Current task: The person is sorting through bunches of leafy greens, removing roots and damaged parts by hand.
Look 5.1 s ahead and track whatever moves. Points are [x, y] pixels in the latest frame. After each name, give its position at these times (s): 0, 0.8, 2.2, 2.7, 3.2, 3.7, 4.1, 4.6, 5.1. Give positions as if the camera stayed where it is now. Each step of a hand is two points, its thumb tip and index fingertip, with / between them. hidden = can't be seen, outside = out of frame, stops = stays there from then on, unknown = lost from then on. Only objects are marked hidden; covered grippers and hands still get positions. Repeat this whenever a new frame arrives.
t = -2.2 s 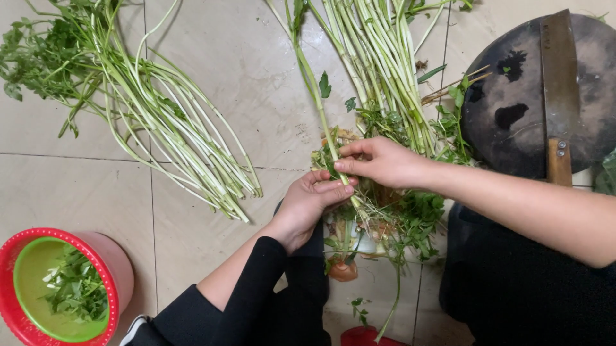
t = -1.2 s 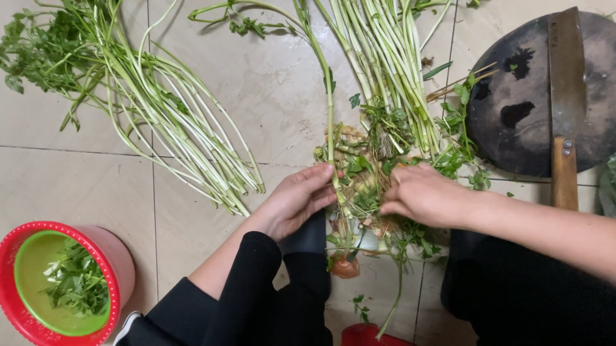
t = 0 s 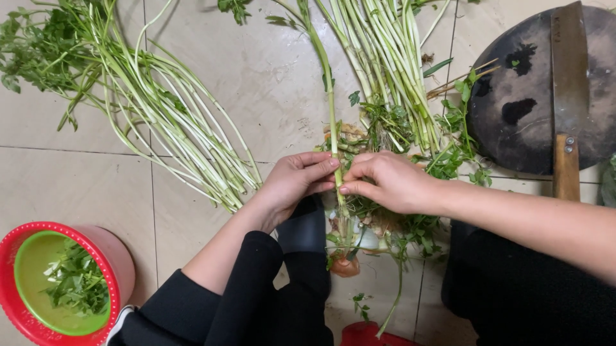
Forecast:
long celery stalk: [330, 94] [311, 89] [327, 89] [301, 93] [298, 94] [303, 93] [299, 91] [314, 90] [325, 92]
left hand: [336, 160]/[335, 160] [315, 145]/[322, 137] [331, 146]/[336, 147] [341, 145]/[330, 149] [337, 137]/[326, 144] [336, 137]/[329, 144] [326, 130]/[322, 135] [327, 136]/[329, 128] [333, 138]/[336, 127]
right hand: [345, 189]/[350, 193] [392, 219]/[373, 214] [366, 163]/[359, 179] [347, 183]/[349, 194] [343, 189]/[346, 187] [345, 187]/[355, 202] [367, 169]/[356, 185] [363, 167]/[354, 186] [355, 179]/[360, 201]

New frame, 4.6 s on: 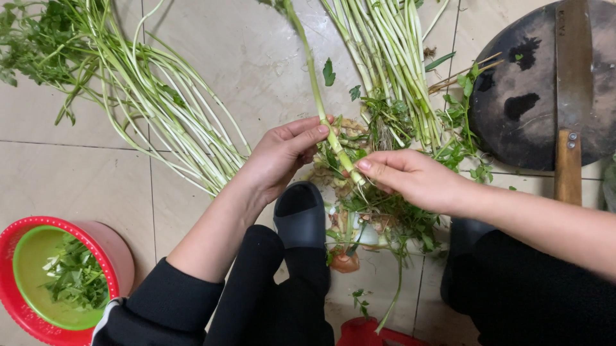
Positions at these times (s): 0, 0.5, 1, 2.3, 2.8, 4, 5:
long celery stalk: [315, 83] [326, 85] [318, 84] [321, 82] [314, 80] [308, 93] [306, 97]
small leafy celery sprig: hidden hidden hidden hidden hidden [303, 38] [318, 61]
left hand: [328, 130]/[330, 123] [334, 132]/[337, 121] [325, 128]/[327, 115] [333, 132]/[331, 119] [335, 137]/[329, 129] [362, 216]/[349, 207] [356, 167]/[358, 168]
right hand: [364, 162]/[355, 181] [356, 174]/[360, 196] [375, 249]/[377, 222] [350, 173]/[351, 183] [361, 168]/[369, 174] [334, 141]/[339, 131] [333, 143]/[334, 140]

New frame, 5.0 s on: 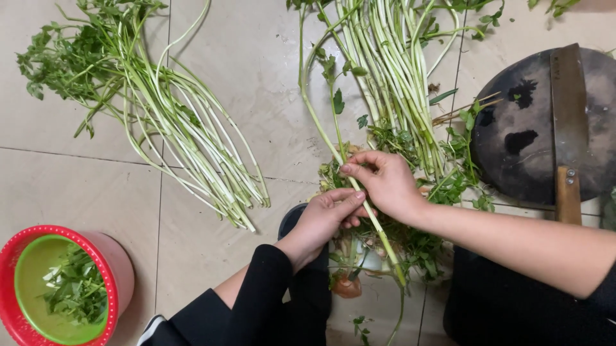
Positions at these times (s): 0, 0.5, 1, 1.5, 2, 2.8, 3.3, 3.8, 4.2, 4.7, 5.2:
long celery stalk: [318, 123] [291, 127] [303, 125] [318, 123] [318, 124] [333, 123] [295, 122] [278, 129] [275, 126] [247, 120] [215, 113]
small leafy celery sprig: [332, 91] [347, 112] [339, 139] stops
left hand: [363, 193]/[365, 193] [332, 186]/[337, 187] [350, 203]/[349, 201] [363, 223]/[365, 217] [364, 218]/[372, 212] [368, 220]/[356, 219] [350, 210]/[346, 209] [318, 197]/[319, 184] [319, 197]/[320, 185] [279, 160]/[285, 152] unknown
right hand: [341, 168]/[343, 165] [380, 200]/[378, 205] [371, 197]/[370, 194] [350, 186]/[356, 192] [350, 178]/[348, 185] [352, 187]/[355, 183] [372, 188]/[370, 191] [404, 273]/[407, 251] [402, 257]/[394, 250] [416, 253]/[376, 234] [407, 254]/[392, 229]

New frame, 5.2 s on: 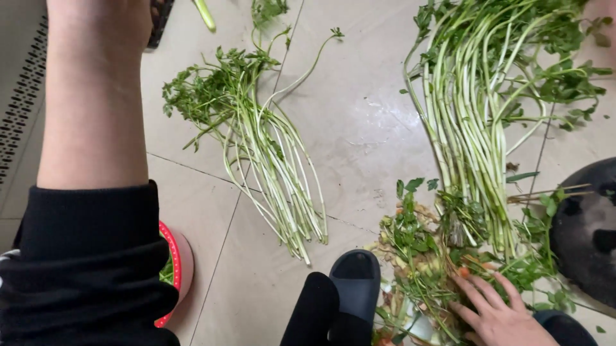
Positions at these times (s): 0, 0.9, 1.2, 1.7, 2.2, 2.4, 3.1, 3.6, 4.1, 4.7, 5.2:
long celery stalk: [309, 152] [271, 137] [264, 139] hidden hidden hidden hidden hidden hidden hidden hidden
celery stalk with roots: hidden hidden hidden hidden [464, 138] [454, 135] [465, 136] [519, 145] [491, 161] [477, 153] [452, 135]
celery bunch with tangled leafy roots: [445, 173] [445, 173] [445, 173] [445, 173] [445, 173] [445, 173] [436, 164] [400, 153] [424, 165] [440, 162] [440, 162]
right hand: [466, 335]/[453, 302] [468, 324]/[456, 294] [466, 311]/[463, 300] [480, 225]/[480, 217] [461, 182]/[465, 187] [455, 176]/[459, 181] [457, 169]/[460, 187] [510, 177]/[501, 186] [495, 196]/[488, 211] [470, 216]/[463, 227] [494, 204]/[499, 175]

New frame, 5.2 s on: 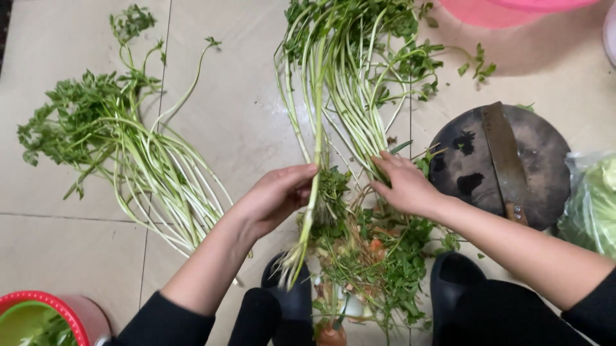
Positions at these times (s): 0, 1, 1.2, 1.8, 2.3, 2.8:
celery stalk with roots: [318, 135] [298, 187] [299, 191] [300, 204] [313, 192] [312, 187]
left hand: [314, 169]/[318, 175] [341, 271]/[344, 271] [347, 281]/[350, 285] [317, 238]/[316, 239] [330, 234]/[328, 224] [342, 241]/[340, 228]
right hand: [372, 185]/[371, 160] [365, 196]/[362, 195] [344, 221]/[349, 236] [333, 264]/[330, 256] [326, 224]/[326, 208] [328, 206]/[340, 220]

